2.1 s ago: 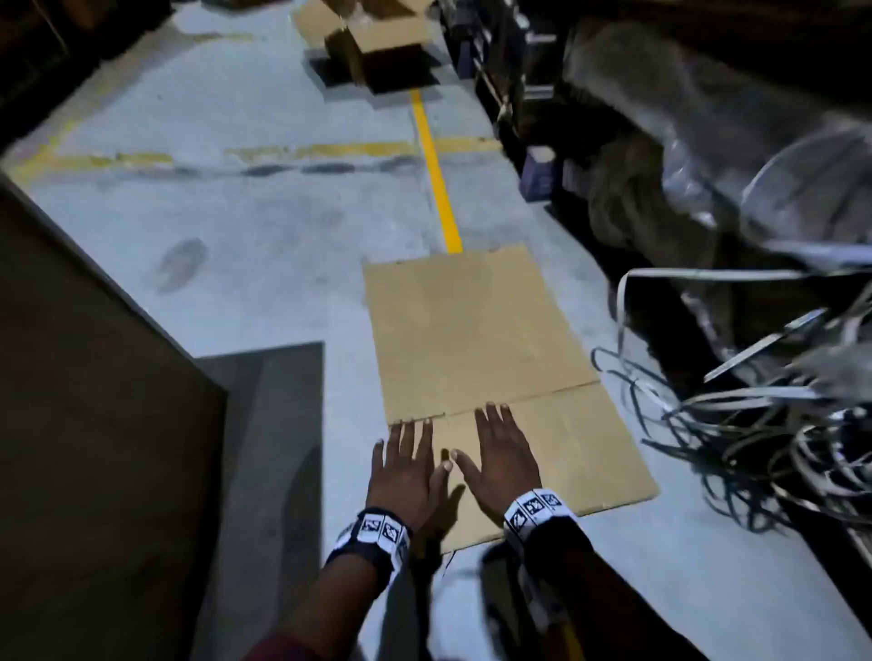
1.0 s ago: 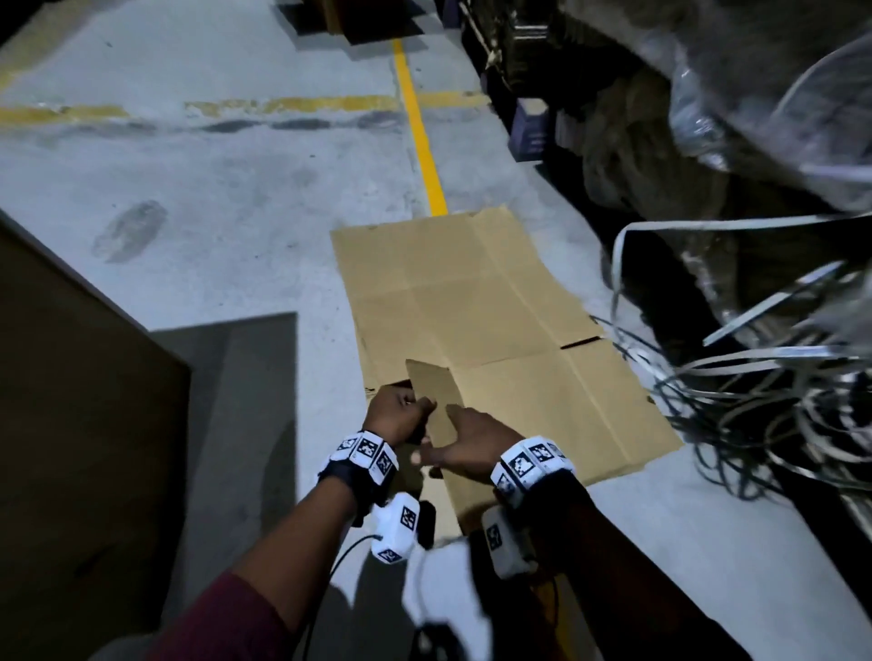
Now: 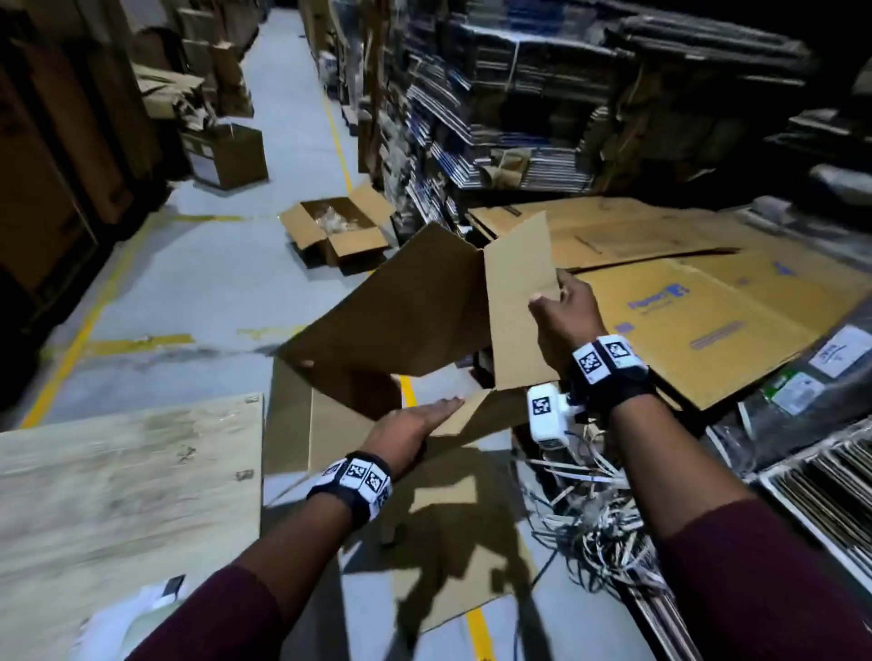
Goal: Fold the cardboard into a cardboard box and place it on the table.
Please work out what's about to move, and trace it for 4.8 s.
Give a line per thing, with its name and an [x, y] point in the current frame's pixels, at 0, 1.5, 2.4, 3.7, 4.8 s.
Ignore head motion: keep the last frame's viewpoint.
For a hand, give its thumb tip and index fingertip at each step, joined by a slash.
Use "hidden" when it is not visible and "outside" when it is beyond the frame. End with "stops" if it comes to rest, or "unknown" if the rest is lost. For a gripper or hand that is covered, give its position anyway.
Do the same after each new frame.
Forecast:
brown cardboard box: [409, 348] outside outside outside outside
left hand: [405, 439]/[460, 395] outside outside outside outside
right hand: [534, 300]/[532, 279] outside outside outside outside

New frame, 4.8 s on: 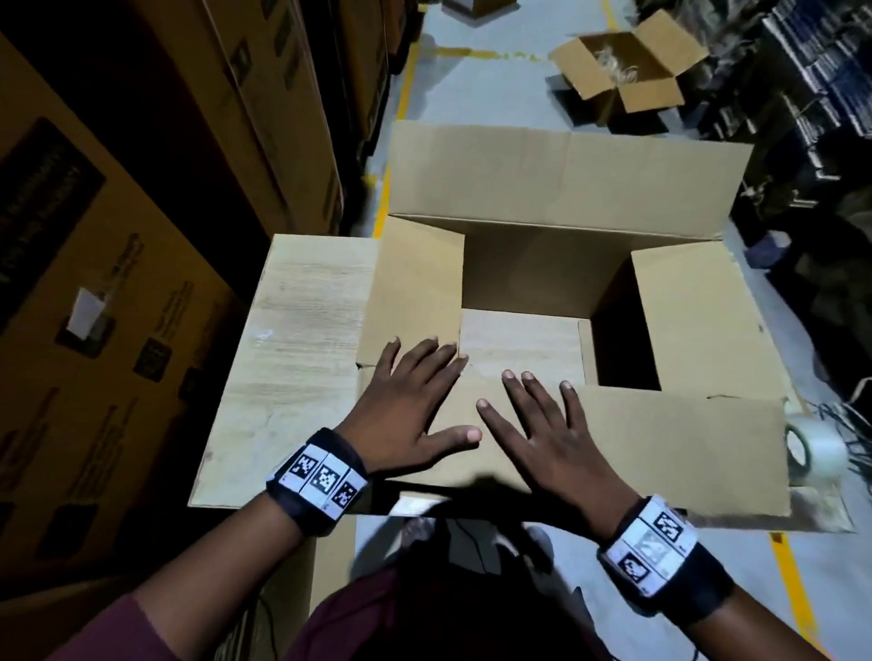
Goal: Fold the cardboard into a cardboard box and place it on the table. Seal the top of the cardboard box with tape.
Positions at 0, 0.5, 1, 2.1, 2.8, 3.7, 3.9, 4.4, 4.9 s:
brown cardboard box: [559, 334] [525, 329] [541, 325] [539, 330] [534, 334] [516, 356] stops
roll of clear tape: [815, 450] [815, 450] [815, 450] [815, 450] [815, 450] [815, 450] [815, 450] [825, 437] [836, 424]
left hand: [478, 433]/[462, 358] [408, 323]/[379, 314] [503, 368]/[496, 321] [544, 316]/[534, 285] [611, 310]/[613, 251] [600, 329]/[557, 239] [601, 319]/[566, 233] [849, 398]/[843, 383] [778, 418]/[791, 468]
right hand: [507, 476]/[490, 398] [511, 336]/[539, 323] [504, 375]/[522, 320] [615, 355]/[619, 303] [681, 368]/[681, 319] [674, 338]/[745, 303] [683, 327]/[749, 308] [808, 381]/[852, 374] [815, 427]/[841, 424]

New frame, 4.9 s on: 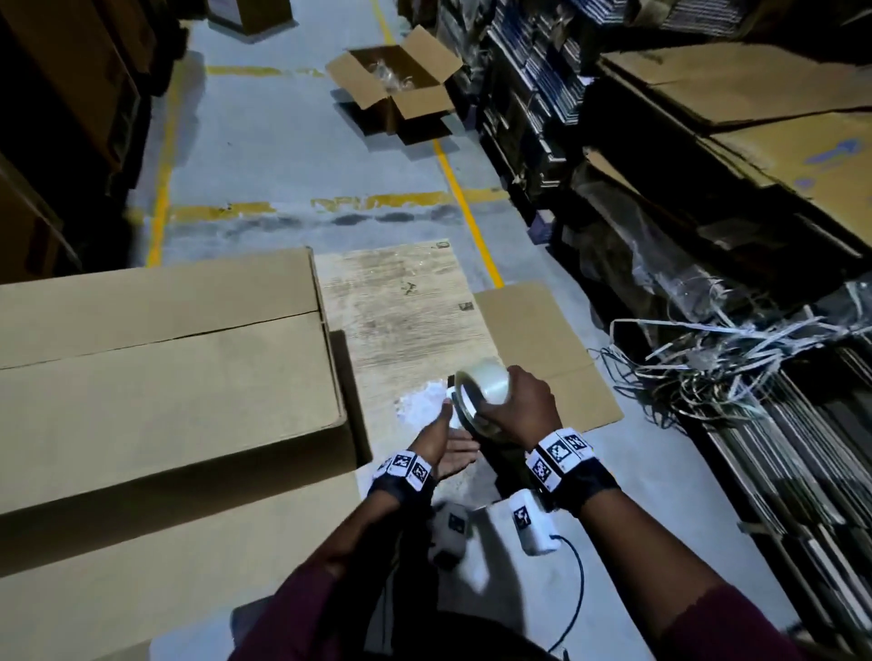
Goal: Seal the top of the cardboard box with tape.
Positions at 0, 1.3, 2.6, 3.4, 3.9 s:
brown cardboard box: [163, 409] [163, 409] [191, 390] [117, 399] [130, 395]
roll of clear tape: [482, 393] outside outside outside outside
left hand: [454, 397]/[478, 441] outside outside outside outside
right hand: [471, 399]/[499, 388] outside outside outside outside

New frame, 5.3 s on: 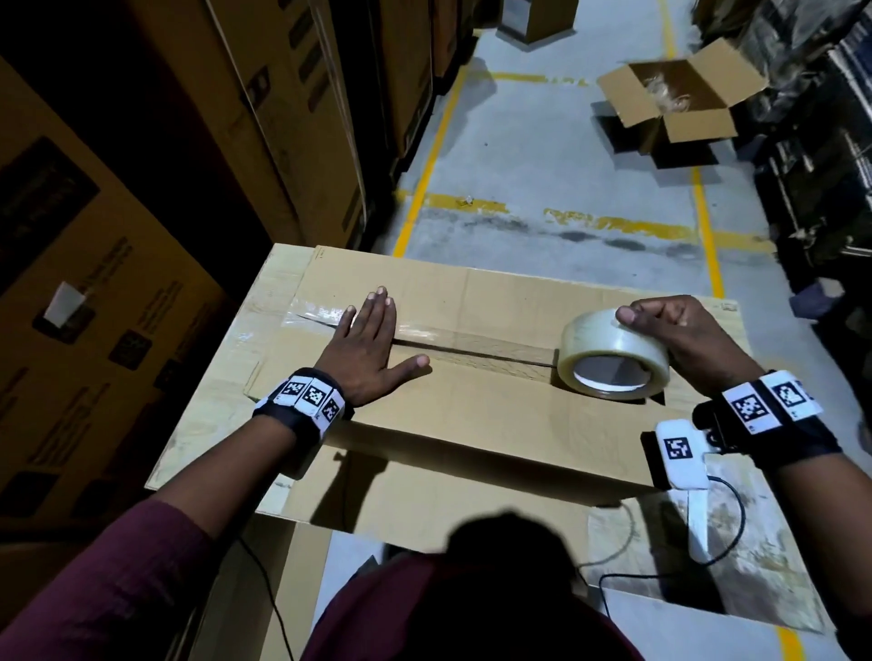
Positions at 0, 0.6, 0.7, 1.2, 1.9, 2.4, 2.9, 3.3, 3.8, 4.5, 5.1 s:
brown cardboard box: [470, 375] [490, 370] [495, 370] [591, 298] stops
roll of clear tape: [613, 356] [728, 378] [727, 378] [713, 383] [676, 401] [691, 408] [669, 413] [667, 409] [667, 409] [723, 378] [753, 373]
white utility knife: [698, 522] [698, 522] [698, 522] [698, 522] [698, 522] [700, 511] [702, 500] [704, 491] [728, 459] [812, 396] [871, 393]
left hand: [424, 359]/[389, 302] [426, 360]/[391, 301] [425, 359]/[390, 301] [460, 379]/[431, 315] [671, 473]/[649, 386] [668, 355]/[644, 280] [650, 360]/[614, 287] [651, 361]/[635, 295] [661, 369]/[673, 318] [689, 370]/[681, 356] [749, 366]/[731, 367]
right hand: [620, 316]/[634, 344] [680, 344]/[746, 358] [676, 347]/[742, 360] [678, 326]/[730, 354] [661, 353]/[645, 358] [687, 384]/[678, 387] [687, 388]/[680, 398] [679, 530]/[707, 532] [708, 485]/[710, 479] [743, 390]/[756, 380] outside/[817, 410]

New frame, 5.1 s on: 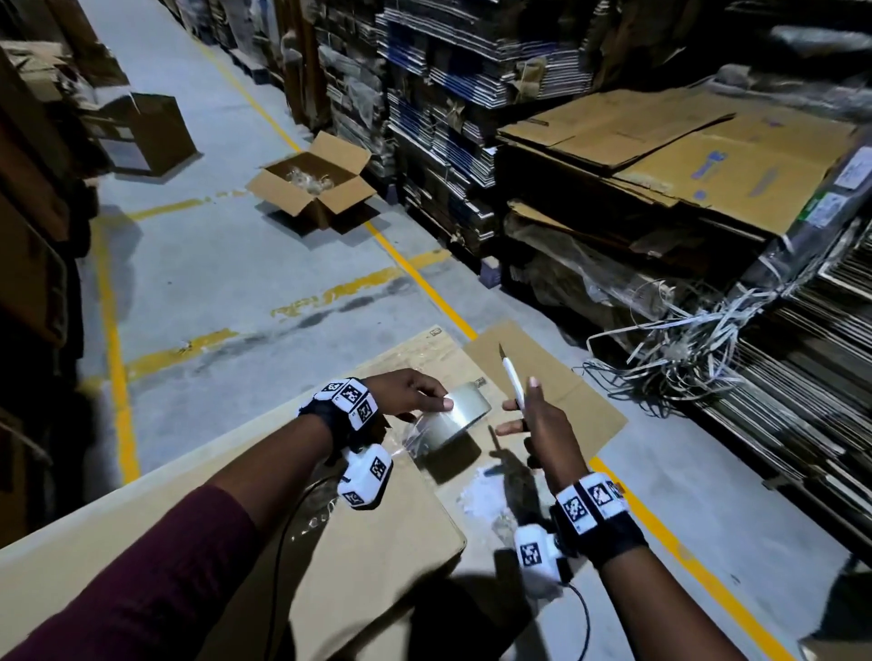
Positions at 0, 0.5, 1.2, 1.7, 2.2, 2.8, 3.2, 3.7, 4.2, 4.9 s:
roll of clear tape: [454, 413] [457, 402] [467, 408] [461, 407] [457, 403] [450, 378] [434, 373] [399, 378] [402, 385] [418, 463]
white utility knife: [514, 383] [469, 448] [441, 440] [476, 468] [447, 456] hidden hidden hidden [479, 489] [479, 489]
left hand: [451, 404]/[442, 412] [448, 400]/[444, 401] [454, 408]/[453, 405] [452, 405]/[452, 402] [453, 395]/[451, 397] [440, 375]/[445, 375] [419, 370]/[425, 370] [379, 379]/[389, 379] [385, 386]/[393, 384] [373, 457]/[390, 423]
right hand: [530, 380]/[503, 407] [493, 461]/[474, 443] [452, 455]/[455, 452] [495, 496]/[491, 483] [462, 498]/[463, 470] [445, 429]/[447, 437] [400, 441]/[407, 449] [409, 435]/[400, 437] [424, 444]/[424, 422] [434, 490]/[442, 444]

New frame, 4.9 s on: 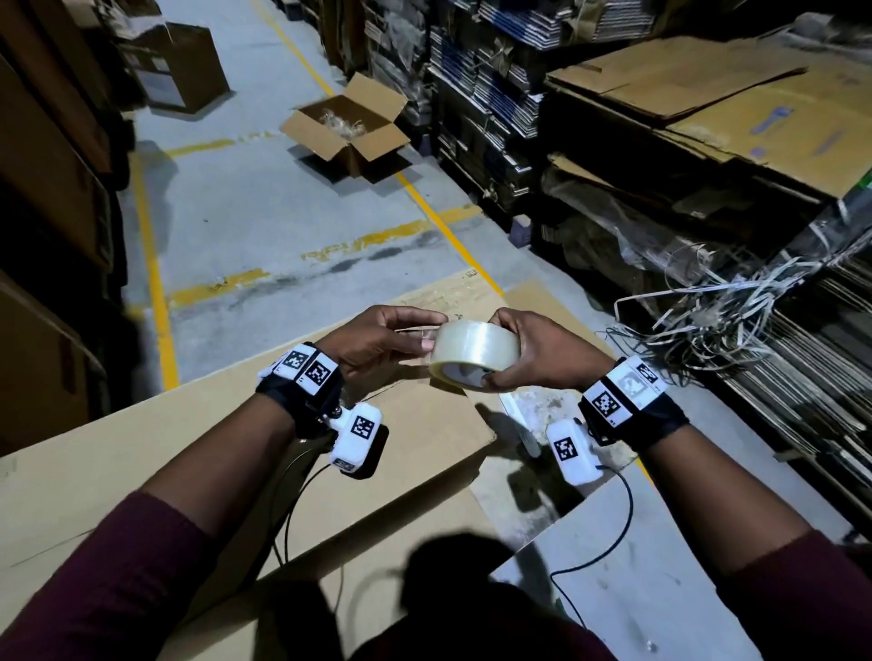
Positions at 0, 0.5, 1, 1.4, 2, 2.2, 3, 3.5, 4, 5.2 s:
roll of clear tape: [473, 354] [458, 345] [434, 325] [434, 319] [444, 321] [444, 320] [534, 447] [531, 512] [507, 524] [506, 498]
left hand: [429, 351]/[444, 326] [425, 313]/[421, 318] [397, 285]/[397, 286] [383, 305]/[394, 310] [403, 297]/[395, 315] [402, 303]/[402, 313] [422, 304]/[399, 319] [422, 304]/[396, 321] [421, 304]/[399, 326] [395, 307]/[396, 308]
right hand: [484, 383]/[493, 345] [445, 363]/[460, 345] [425, 294]/[427, 316] [427, 279]/[429, 306] [441, 279]/[438, 308] [443, 280]/[460, 315] [517, 382]/[552, 425] [509, 460]/[549, 495] [489, 476]/[520, 504] [415, 351]/[429, 347]

